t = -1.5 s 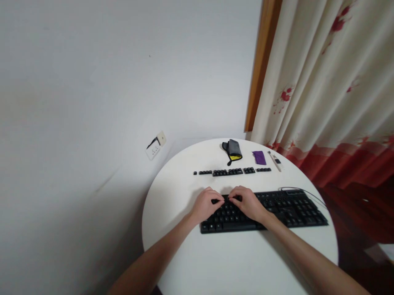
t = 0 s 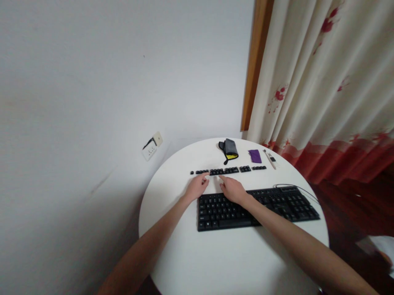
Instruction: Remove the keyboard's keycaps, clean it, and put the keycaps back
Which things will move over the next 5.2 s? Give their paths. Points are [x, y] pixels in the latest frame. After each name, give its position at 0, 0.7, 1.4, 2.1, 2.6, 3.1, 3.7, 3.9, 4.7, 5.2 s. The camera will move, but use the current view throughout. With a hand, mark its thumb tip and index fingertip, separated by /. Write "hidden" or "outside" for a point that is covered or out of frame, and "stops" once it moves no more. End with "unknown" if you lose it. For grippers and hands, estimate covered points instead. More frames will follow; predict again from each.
black keycap: [211, 174] [211, 181] [229, 197] [228, 200] hidden hidden hidden hidden hidden hidden
black keycap: [215, 174] [215, 181] [233, 197] [232, 199] hidden hidden hidden hidden hidden hidden
black keycap: [219, 173] [219, 173] [219, 173] [219, 173] [217, 175] [216, 177] [228, 187] [237, 194] [240, 197] hidden
black keycap: [222, 173] [222, 173] [222, 173] [222, 173] [222, 173] [221, 177] [234, 183] [243, 189] [244, 196] hidden
left hand: [208, 180]/[211, 174] [210, 181]/[212, 183] [230, 199]/[231, 201] [230, 201]/[230, 205] [218, 180]/[219, 173] [216, 180]/[218, 177] [228, 188]/[229, 188] [237, 195]/[239, 196] [240, 201]/[241, 203] [243, 229]/[244, 193]
right hand: [222, 184]/[220, 177] [217, 181]/[216, 184] [235, 199]/[233, 200] [233, 199]/[235, 204] [230, 183]/[227, 177] [223, 178]/[222, 178] [235, 183]/[233, 184] [244, 190]/[242, 191] [244, 199]/[243, 202] [246, 197]/[242, 198]

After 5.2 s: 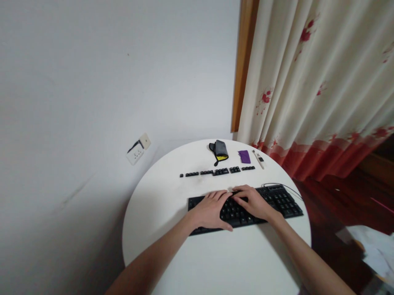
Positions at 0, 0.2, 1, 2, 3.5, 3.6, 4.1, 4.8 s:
black keyboard: [245, 209] [241, 209] [234, 211] stops
black keycap: [215, 175] [215, 175] [214, 177] [226, 200] [227, 204] [228, 202] hidden hidden
black keycap: [219, 174] [219, 174] [218, 177] [230, 198] [231, 202] [232, 201] hidden hidden
black keycap: [223, 173] [223, 173] [223, 173] [223, 173] [223, 173] [223, 173] [221, 174] [227, 182]
black keycap: [227, 172] [227, 172] [227, 172] [227, 172] [227, 172] [227, 172] [226, 173] [233, 183]
left hand: [232, 231]/[233, 195] [224, 235]/[229, 190] [213, 183]/[215, 177] [226, 200]/[230, 201] [227, 204]/[228, 206] [227, 202]/[227, 206] [218, 179]/[220, 171] [226, 183]/[227, 183]
right hand: [235, 198]/[231, 200] [232, 201]/[227, 202] [220, 179]/[218, 179] [232, 199]/[229, 201] [233, 202]/[234, 207] [231, 200]/[233, 205] [226, 177]/[225, 172] [235, 185]/[234, 184]

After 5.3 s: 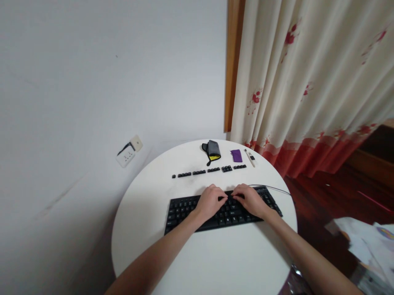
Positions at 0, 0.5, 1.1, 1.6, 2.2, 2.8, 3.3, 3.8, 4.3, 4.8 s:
black keycap: [224, 170] [224, 170] [224, 170] [224, 170] [224, 170] [226, 174] [241, 190] [244, 195] stops
black keycap: [227, 170] [227, 170] [227, 170] [227, 170] [227, 170] [231, 175] [243, 185] [247, 194] stops
left hand: [228, 199]/[230, 200] [228, 199]/[230, 201] [228, 198]/[230, 199] [228, 200]/[229, 202] [224, 178]/[225, 170] [226, 177]/[229, 177] [241, 192]/[241, 190] [245, 197]/[245, 199] [243, 195]/[244, 196] [244, 197]/[244, 199]
right hand: [235, 197]/[232, 199] [235, 200]/[231, 201] [236, 200]/[231, 200] [236, 201]/[231, 200] [232, 178]/[230, 169] [233, 177]/[231, 179] [244, 185]/[243, 186] [248, 195]/[245, 198] stops

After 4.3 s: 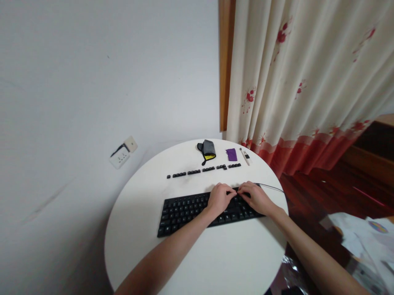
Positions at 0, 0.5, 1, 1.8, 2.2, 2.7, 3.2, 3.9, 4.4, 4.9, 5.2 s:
black keycap: [225, 168] [225, 168] [225, 168] [225, 173] [240, 186] [242, 192] hidden hidden hidden hidden hidden
black keycap: [230, 166] [230, 166] [230, 166] [230, 166] [230, 166] [230, 166] [230, 166] [230, 167] [249, 188] [249, 190] [249, 191]
black keycap: [233, 166] [233, 166] [233, 166] [233, 166] [233, 166] [233, 166] [233, 166] [233, 167] [249, 183] [252, 188] [253, 190]
left hand: [237, 194]/[237, 195] [237, 196]/[237, 198] [223, 189]/[227, 188] [223, 194]/[227, 194] [238, 211]/[241, 192] [239, 211]/[241, 193] [230, 176]/[230, 172] [230, 168]/[231, 171] [248, 190]/[251, 191] [250, 191]/[251, 193] [250, 193]/[252, 194]
right hand: [242, 194]/[238, 197] [243, 194]/[238, 197] [243, 181]/[236, 178] [227, 174]/[227, 176] [243, 187]/[240, 188] [244, 195]/[242, 197] [242, 169]/[239, 167] [235, 168]/[234, 171] [250, 182]/[248, 183] [253, 190]/[250, 192] [254, 190]/[251, 193]

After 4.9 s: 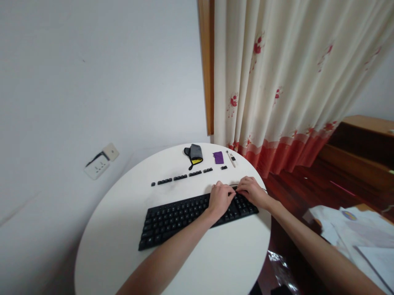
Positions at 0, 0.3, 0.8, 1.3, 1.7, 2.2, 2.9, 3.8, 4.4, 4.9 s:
black keycap: [223, 168] [223, 168] [223, 168] [223, 168] [223, 168] [222, 168] [242, 189] [243, 190] [243, 192] [241, 194]
black keycap: [226, 167] [226, 167] [226, 167] [226, 167] [226, 167] [224, 168] [245, 187] [246, 189] [247, 190] [246, 192]
left hand: [236, 193]/[237, 195] [236, 194]/[237, 196] [235, 196]/[237, 196] [238, 199]/[236, 198] [227, 184]/[228, 176] [221, 169]/[224, 169] [242, 191]/[245, 190] [242, 192]/[246, 193] [245, 196]/[244, 198] [244, 201]/[242, 192]
right hand: [238, 191]/[236, 193] [239, 191]/[237, 194] [240, 193]/[237, 195] [240, 194]/[239, 198] [234, 177]/[231, 176] [226, 169]/[224, 170] [246, 188]/[245, 189] [247, 191]/[245, 194] [249, 195]/[247, 195] [246, 195]/[246, 192]

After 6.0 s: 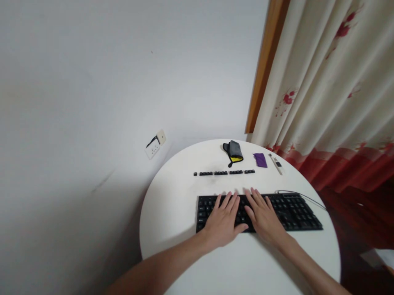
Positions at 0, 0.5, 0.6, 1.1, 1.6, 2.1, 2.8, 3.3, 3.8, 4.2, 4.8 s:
black keycap: [195, 174] [195, 174] [195, 174] [195, 175] [195, 176] [202, 192] [202, 199] stops
black keycap: [201, 174] [201, 174] [201, 174] [201, 174] [198, 177] [208, 194] [209, 198] stops
left hand: [249, 227]/[243, 199] [205, 171]/[204, 165] [192, 163]/[193, 162] [196, 174]/[196, 171] [196, 177]/[199, 176] [204, 191]/[204, 192] [204, 199]/[203, 199] [204, 199]/[203, 202] [205, 202]/[203, 201] [205, 197]/[203, 199] [205, 203]/[207, 196]
right hand: [248, 208]/[246, 191] [244, 209]/[241, 193] [244, 210]/[241, 193] [214, 182]/[211, 177] [200, 177]/[199, 179] [209, 194]/[208, 195] [211, 198]/[209, 199] stops

